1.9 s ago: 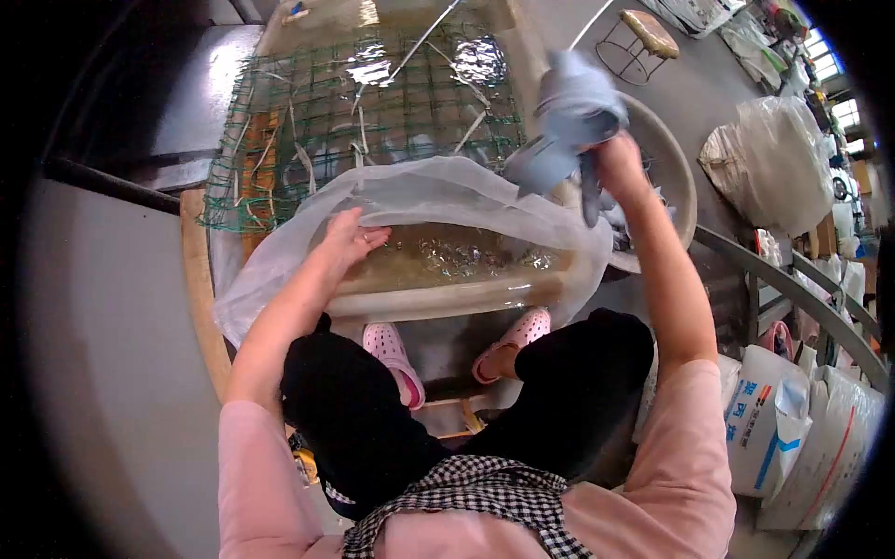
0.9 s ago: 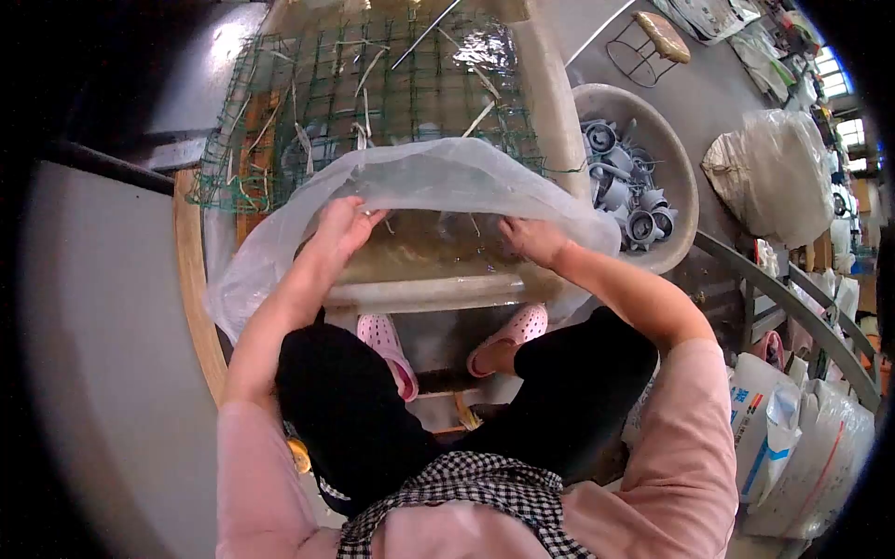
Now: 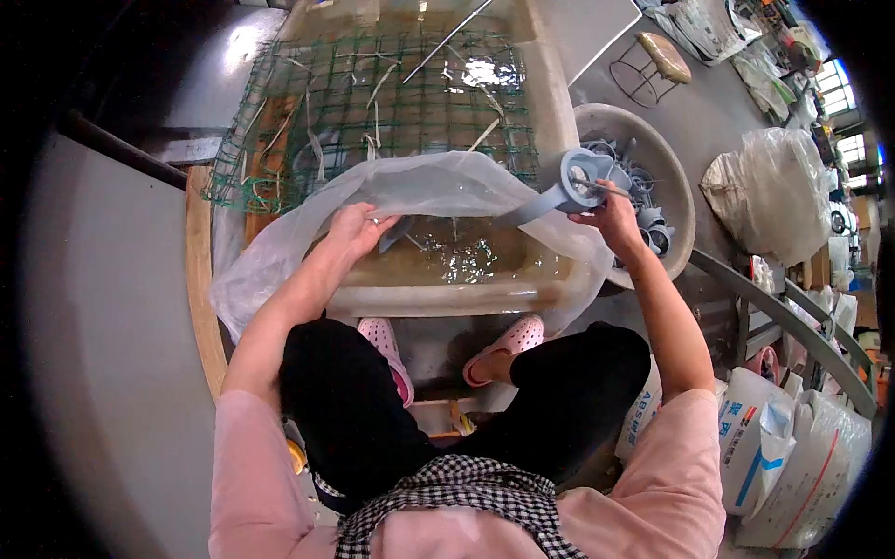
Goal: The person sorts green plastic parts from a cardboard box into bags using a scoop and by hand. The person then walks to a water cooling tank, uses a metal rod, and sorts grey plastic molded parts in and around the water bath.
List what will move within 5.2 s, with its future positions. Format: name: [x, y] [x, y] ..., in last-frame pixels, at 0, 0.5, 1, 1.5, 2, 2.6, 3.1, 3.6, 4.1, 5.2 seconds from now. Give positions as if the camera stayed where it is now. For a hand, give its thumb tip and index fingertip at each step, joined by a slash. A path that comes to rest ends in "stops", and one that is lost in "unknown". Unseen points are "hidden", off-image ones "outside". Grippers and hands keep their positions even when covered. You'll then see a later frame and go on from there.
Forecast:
white mesh net sheet: [420, 186] [430, 192] [429, 197] [422, 195] [422, 196] [417, 189] [417, 191] [433, 200] stops
grey plastic part with handle: [576, 182] [663, 170] hidden hidden hidden hidden hidden hidden hidden hidden
grey plastic part with handle: hidden hidden hidden hidden hidden [379, 258] [372, 263] [360, 258] [437, 249] [450, 236]
grey plastic part with handle: hidden hidden hidden hidden hidden [421, 254] [410, 257] [454, 240] [487, 263] [515, 278]
grey plastic part with handle: hidden hidden hidden hidden hidden [453, 245] [449, 237] [482, 208] [502, 212] [509, 218]
left hand: [370, 206]/[381, 199] [372, 209]/[382, 203] [371, 213]/[379, 204] [371, 213]/[380, 206] [370, 212]/[381, 204] [371, 206]/[381, 200] [385, 244]/[381, 223] [394, 243]/[376, 242] [469, 214]/[450, 191] [475, 158]/[441, 182]
right hand: [595, 185]/[583, 182] [681, 180]/[669, 176] [479, 242]/[482, 236] [494, 185]/[491, 186] [496, 184]/[486, 182] [469, 225]/[464, 227] [471, 226]/[465, 229] [492, 196]/[491, 191] [482, 192]/[485, 191] [545, 139]/[525, 170]

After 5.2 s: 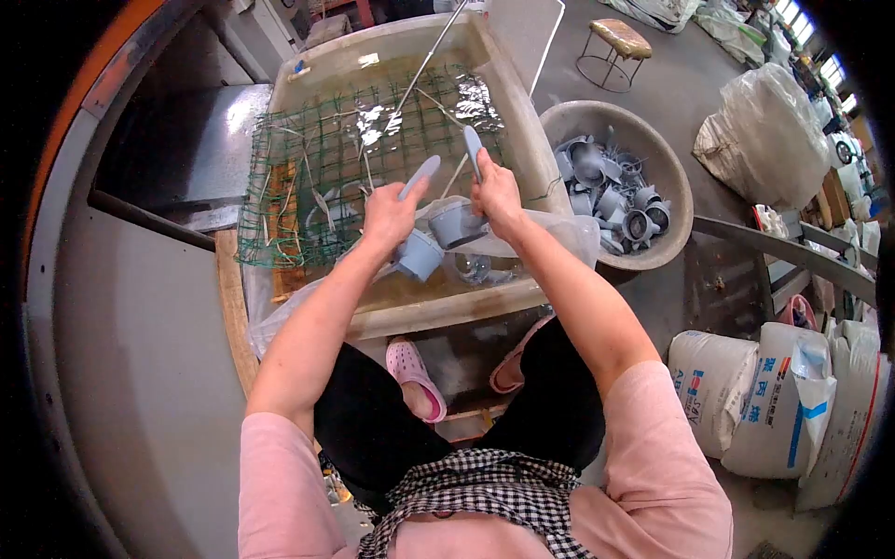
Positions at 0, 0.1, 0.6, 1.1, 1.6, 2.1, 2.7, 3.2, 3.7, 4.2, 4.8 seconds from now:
white mesh net sheet: [431, 226] [431, 226] [431, 226] [431, 226] [431, 226] [431, 226] [431, 226] [455, 209] [430, 232] [440, 226] [385, 227]
grey plastic part with handle: [418, 246] [418, 245] [391, 240] [357, 234] [371, 209] [593, 147] hidden hidden hidden hidden hidden
grey plastic part with handle: [478, 268] [478, 268] [478, 268] [478, 268] [478, 268] [478, 268] [517, 248] [461, 236] [468, 200] [560, 131] hidden
grey plastic part with handle: [457, 219] [455, 220] [458, 253] [423, 275] [412, 278] stops
left hand: [427, 181]/[410, 207] [425, 177]/[407, 205] [396, 164]/[387, 191] [362, 160]/[357, 188] [417, 180]/[402, 183] [496, 281]/[503, 269] [473, 267]/[477, 261] [425, 236]/[430, 236] [385, 210]/[383, 216] [376, 259]/[368, 221] [331, 223]/[332, 210]
right hand: [483, 149]/[475, 179] [479, 150]/[473, 180] [442, 193]/[445, 219] [389, 240]/[407, 260] [427, 204]/[431, 152] [618, 174]/[623, 187] [577, 193]/[578, 183] [515, 254]/[504, 234] [522, 208]/[524, 202] [602, 168]/[609, 183] [400, 270]/[381, 254]

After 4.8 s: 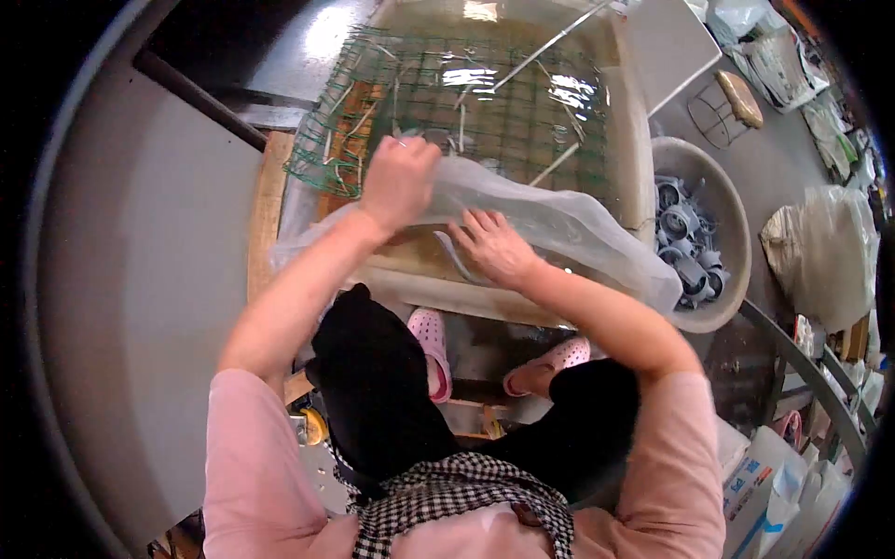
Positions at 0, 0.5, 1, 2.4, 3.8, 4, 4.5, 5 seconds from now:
white mesh net sheet: [475, 196] [440, 208] [446, 212] [470, 218] [572, 223] stops
grey plastic part with handle: [459, 257] [459, 257] [459, 257] [459, 257] [459, 257] [459, 257] [459, 257] [544, 266]
grey plastic part with handle: hidden hidden hidden [451, 264] [551, 192] [595, 200] [658, 205] hidden
left hand: [428, 174]/[436, 159] [417, 267]/[423, 250] [404, 225]/[398, 215] [442, 218]/[449, 231] [536, 200]/[524, 218] [565, 220]/[555, 226] [478, 278]/[485, 268] [516, 248]/[508, 243]
right hand: [478, 250]/[464, 225] [458, 220]/[454, 212] [454, 227]/[452, 221] [477, 270]/[487, 225] [580, 226]/[575, 194] [562, 220]/[556, 192] [678, 178]/[678, 175] [692, 205]/[709, 182]

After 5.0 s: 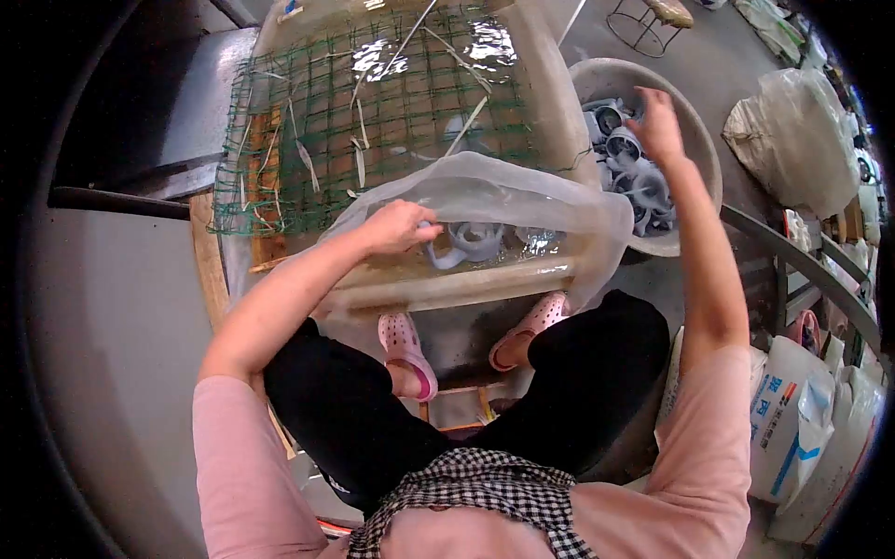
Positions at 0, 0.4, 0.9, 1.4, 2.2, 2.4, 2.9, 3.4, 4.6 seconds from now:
white mesh net sheet: [454, 189] [454, 189] [454, 189] [448, 201] [354, 215] [340, 220] [353, 215] [363, 207] [404, 207]
grey plastic part with handle: [473, 239] [435, 214] [470, 203] [667, 122] hidden hidden hidden hidden hidden
left hand: [435, 231]/[428, 228] [430, 175]/[425, 215] [405, 159]/[406, 178] [403, 240]/[412, 184] [380, 208]/[382, 203] [382, 207]/[383, 205] [379, 209]/[382, 204] [377, 204]/[381, 201] [396, 198]/[391, 178]
right hand: [625, 122]/[637, 91] [439, 254]/[452, 221] [476, 174]/[486, 174] [658, 104]/[674, 104] [432, 209]/[432, 184] [429, 206]/[430, 183] [429, 201]/[429, 181] [431, 199]/[431, 181] [434, 195]/[435, 197]

